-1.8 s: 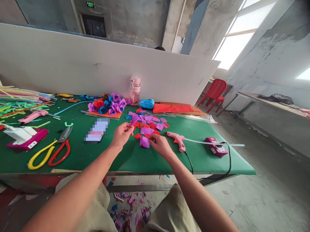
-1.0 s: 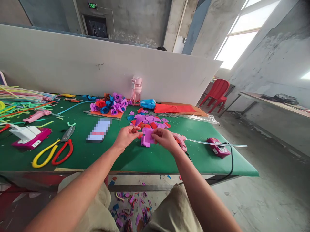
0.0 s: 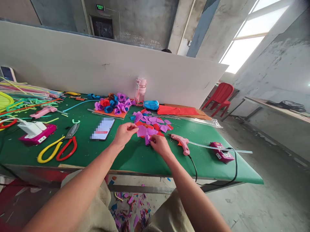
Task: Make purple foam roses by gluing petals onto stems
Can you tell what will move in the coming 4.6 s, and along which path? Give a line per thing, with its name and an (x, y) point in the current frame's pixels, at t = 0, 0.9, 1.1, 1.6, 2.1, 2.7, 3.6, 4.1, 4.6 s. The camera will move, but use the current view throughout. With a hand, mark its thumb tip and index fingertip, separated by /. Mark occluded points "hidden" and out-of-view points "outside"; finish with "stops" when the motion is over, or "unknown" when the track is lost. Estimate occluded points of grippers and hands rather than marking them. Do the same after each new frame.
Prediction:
wire stem with purple bud: (136, 121) (134, 121) (134, 121) (131, 118) (131, 122) (135, 149) (131, 146) (128, 139) (128, 139)
stack of purple foam petals: (148, 139) (148, 129) (150, 129) (153, 123) (156, 142) (143, 162) (145, 158) (161, 166) (160, 169)
large purple foam petal: hidden hidden hidden hidden hidden (142, 161) (131, 159) stops
purple foam petal: (142, 131) (143, 133) (144, 132) (140, 123) (144, 142) stops
left hand: (141, 128)/(138, 129) (140, 131)/(136, 132) (141, 129)/(137, 129) (139, 123)/(134, 124) (140, 133)/(136, 134) (144, 163)/(140, 164) (133, 153)/(132, 153) (69, 146)/(62, 147) (64, 150)/(60, 139)
right hand: (152, 142)/(149, 141) (154, 132)/(151, 130) (155, 130)/(153, 129) (155, 124)/(154, 124) (160, 144)/(158, 143) (149, 168)/(145, 165) (147, 155)/(148, 158) (163, 166)/(163, 165) (163, 170)/(162, 170)

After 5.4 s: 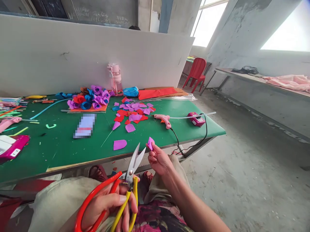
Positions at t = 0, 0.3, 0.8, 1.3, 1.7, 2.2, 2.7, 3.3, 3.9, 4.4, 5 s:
red and yellow scissors: (121, 192) (124, 191) (124, 189) (125, 189) (126, 190) (127, 190) (126, 191) (126, 191) (128, 191) (128, 191) (131, 189)
left hand: (129, 197)/(134, 207) (133, 195)/(140, 208) (133, 191)/(144, 181) (135, 192)/(147, 186) (135, 193)/(146, 197) (135, 193)/(142, 205) (136, 193)/(142, 206) (136, 193)/(142, 206) (136, 194)/(142, 207) (137, 196)/(143, 208) (140, 193)/(147, 204)

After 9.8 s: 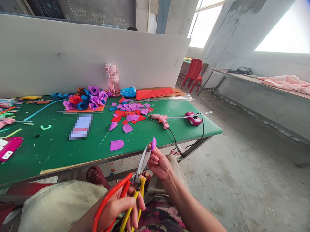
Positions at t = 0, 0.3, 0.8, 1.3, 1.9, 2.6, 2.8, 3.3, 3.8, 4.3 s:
red and yellow scissors: (129, 192) (129, 192) (129, 191) (129, 190) (128, 189) (133, 185) stops
left hand: (139, 199)/(143, 208) (138, 199)/(143, 208) (138, 198)/(142, 207) (138, 196)/(144, 208) (138, 195)/(143, 206) (140, 189)/(147, 200) (142, 189)/(149, 199) (143, 186)/(154, 186) (142, 182)/(143, 205) (143, 186)/(146, 206)

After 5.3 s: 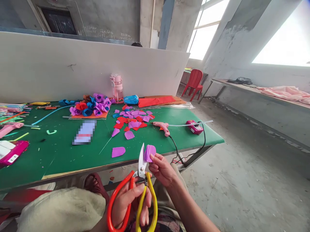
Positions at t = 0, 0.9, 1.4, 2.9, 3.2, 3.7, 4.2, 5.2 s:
red and yellow scissors: (136, 187) (137, 195) (137, 195) (135, 189) (124, 179) (127, 168) (129, 169) hidden
stack of purple foam petals: (150, 153) (157, 149) (157, 149) (151, 154) (153, 154) (143, 161) (144, 163) (153, 158)
left hand: (145, 185)/(156, 189) (144, 212)/(150, 222) (144, 210)/(148, 221) (146, 196)/(151, 209) (139, 177)/(142, 177) (140, 166)/(135, 160) (143, 166)/(139, 161) unknown
right hand: (151, 156)/(152, 159) (157, 151)/(157, 154) (158, 151)/(158, 153) (151, 156)/(153, 162) (153, 156)/(155, 162) (146, 163)/(147, 165) (145, 166)/(144, 168) (153, 159)/(154, 161)

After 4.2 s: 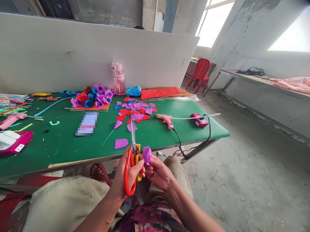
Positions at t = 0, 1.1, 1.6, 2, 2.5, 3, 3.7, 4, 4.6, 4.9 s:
red and yellow scissors: (132, 161) hidden (57, 142) stops
stack of purple foam petals: (147, 155) (156, 150) (148, 135) (145, 116) (133, 115) (136, 115) stops
large purple foam petal: (121, 144) (121, 144) (121, 144) (121, 144) (121, 144) (121, 144) (121, 144) (118, 139) (111, 136) (111, 136)
purple foam petal: (132, 127) (132, 127) (132, 127) (132, 127) (132, 127) (132, 127) (133, 124) (133, 122) (138, 133) (138, 134)
right hand: (148, 158)/(147, 160) (156, 151)/(157, 153) (148, 136)/(148, 137) (149, 116)/(147, 116) (130, 111)/(131, 114) (135, 126)/(136, 126) (139, 133)/(138, 132) (120, 149)/(119, 145) (166, 122)/(170, 125) (168, 122)/(168, 122)

